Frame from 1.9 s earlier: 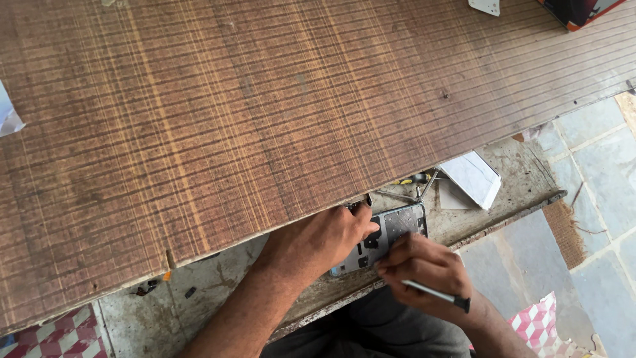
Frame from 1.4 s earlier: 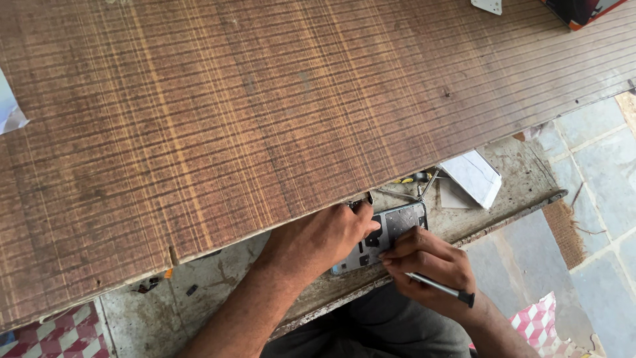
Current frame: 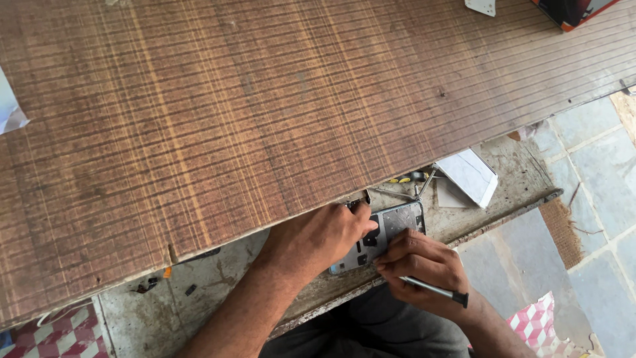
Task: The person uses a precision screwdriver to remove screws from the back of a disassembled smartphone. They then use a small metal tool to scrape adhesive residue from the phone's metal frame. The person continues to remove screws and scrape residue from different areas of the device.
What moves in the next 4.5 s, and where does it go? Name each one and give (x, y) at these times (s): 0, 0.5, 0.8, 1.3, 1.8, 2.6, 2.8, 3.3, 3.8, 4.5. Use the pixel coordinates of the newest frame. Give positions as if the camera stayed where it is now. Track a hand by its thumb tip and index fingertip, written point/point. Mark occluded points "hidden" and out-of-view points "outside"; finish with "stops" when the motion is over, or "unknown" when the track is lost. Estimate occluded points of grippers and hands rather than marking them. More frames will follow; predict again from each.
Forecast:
right hand: (379, 266)/(390, 271) (378, 264)/(389, 270) (381, 260)/(393, 260) (377, 264)/(384, 262) (380, 258)/(390, 257) (380, 262)/(388, 261) (383, 260)/(388, 262) (383, 261)/(390, 262) (385, 255)/(392, 254) (378, 256)/(389, 256)

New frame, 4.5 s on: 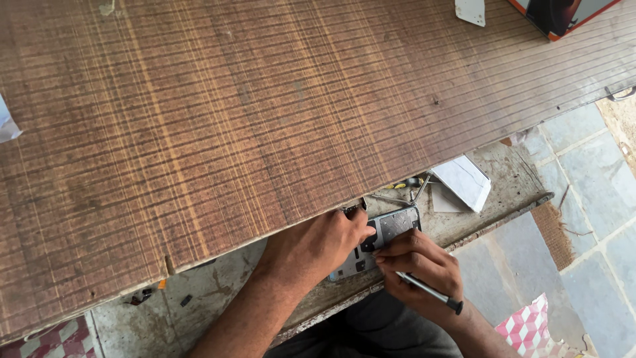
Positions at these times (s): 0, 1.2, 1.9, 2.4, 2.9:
silver precision screwdriver with black cap: (429, 290) (428, 290) (426, 294) (425, 293) (461, 282)
right hand: (376, 262)/(387, 263) (376, 265)/(385, 265) (373, 272)/(381, 271) (373, 272)/(377, 269) (406, 262)/(413, 257)

